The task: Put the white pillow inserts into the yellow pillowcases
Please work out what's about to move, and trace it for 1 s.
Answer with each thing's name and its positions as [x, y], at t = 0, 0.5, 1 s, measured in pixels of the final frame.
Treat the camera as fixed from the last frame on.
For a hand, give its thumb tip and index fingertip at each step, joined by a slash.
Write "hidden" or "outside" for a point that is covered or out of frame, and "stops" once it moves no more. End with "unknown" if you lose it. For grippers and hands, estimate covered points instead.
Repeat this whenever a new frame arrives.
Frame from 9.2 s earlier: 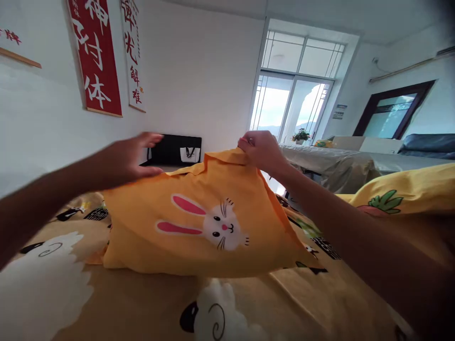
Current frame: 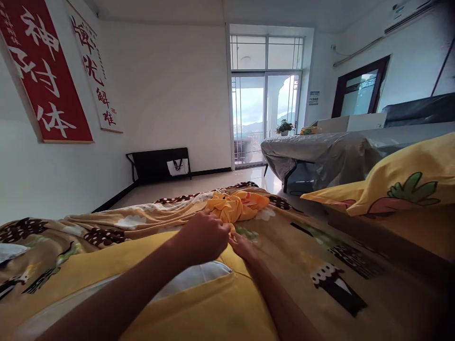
yellow cartoon-print pillowcase: [153, 284] [146, 272] [142, 271]
white pillow insert: [186, 279] [154, 305] [147, 303]
left hand: [223, 241]/[217, 247] [232, 295]/[226, 308] [225, 305]/[215, 319]
right hand: [229, 239]/[229, 237] [230, 231]/[229, 233] [211, 260]/[205, 254]

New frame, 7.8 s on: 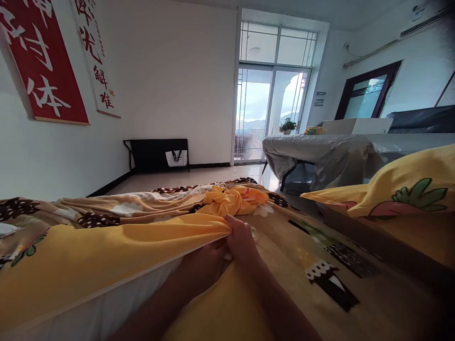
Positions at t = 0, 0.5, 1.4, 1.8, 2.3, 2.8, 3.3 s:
white pillow insert: [103, 311] [102, 311] [102, 312] [110, 307] [110, 309] [117, 306] [105, 313]
left hand: [232, 258]/[241, 245] [232, 256]/[240, 244] [232, 262]/[242, 257] [230, 260]/[241, 254] [225, 262]/[239, 250] [233, 259]/[245, 240] [226, 252]/[230, 235]
right hand: [229, 236]/[217, 226] [228, 237]/[215, 227] [229, 236]/[222, 236] [225, 234]/[217, 229] [227, 234]/[218, 226] [226, 234]/[216, 227] [226, 236]/[214, 227]

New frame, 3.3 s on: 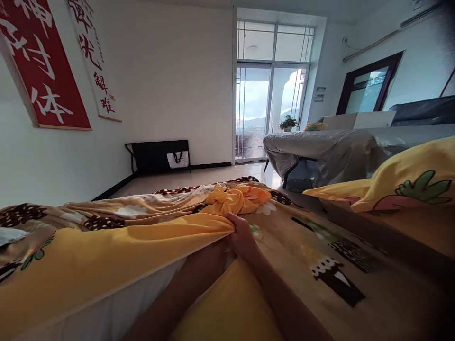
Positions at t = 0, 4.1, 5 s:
yellow cartoon-print pillowcase: [135, 263] [141, 268] outside
left hand: [229, 250]/[233, 234] [230, 261]/[230, 263] unknown
right hand: [228, 235]/[217, 226] [243, 210]/[229, 223] [260, 188]/[252, 182]

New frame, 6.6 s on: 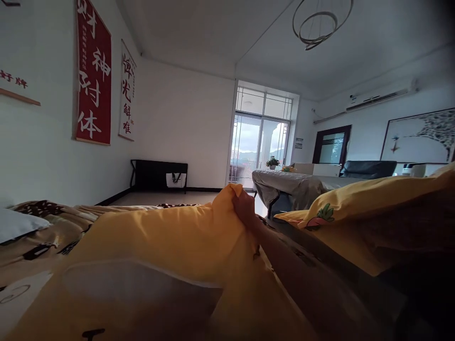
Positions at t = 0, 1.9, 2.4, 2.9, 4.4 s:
yellow cartoon-print pillowcase: [153, 260] [160, 242] [158, 226] [170, 234] [186, 245]
white pillow insert: [128, 292] [156, 306] [144, 304] [162, 301] hidden
right hand: [234, 195]/[231, 194] [249, 172]/[246, 174] [245, 162]/[243, 166] [224, 151]/[232, 161] [225, 225]/[223, 222]

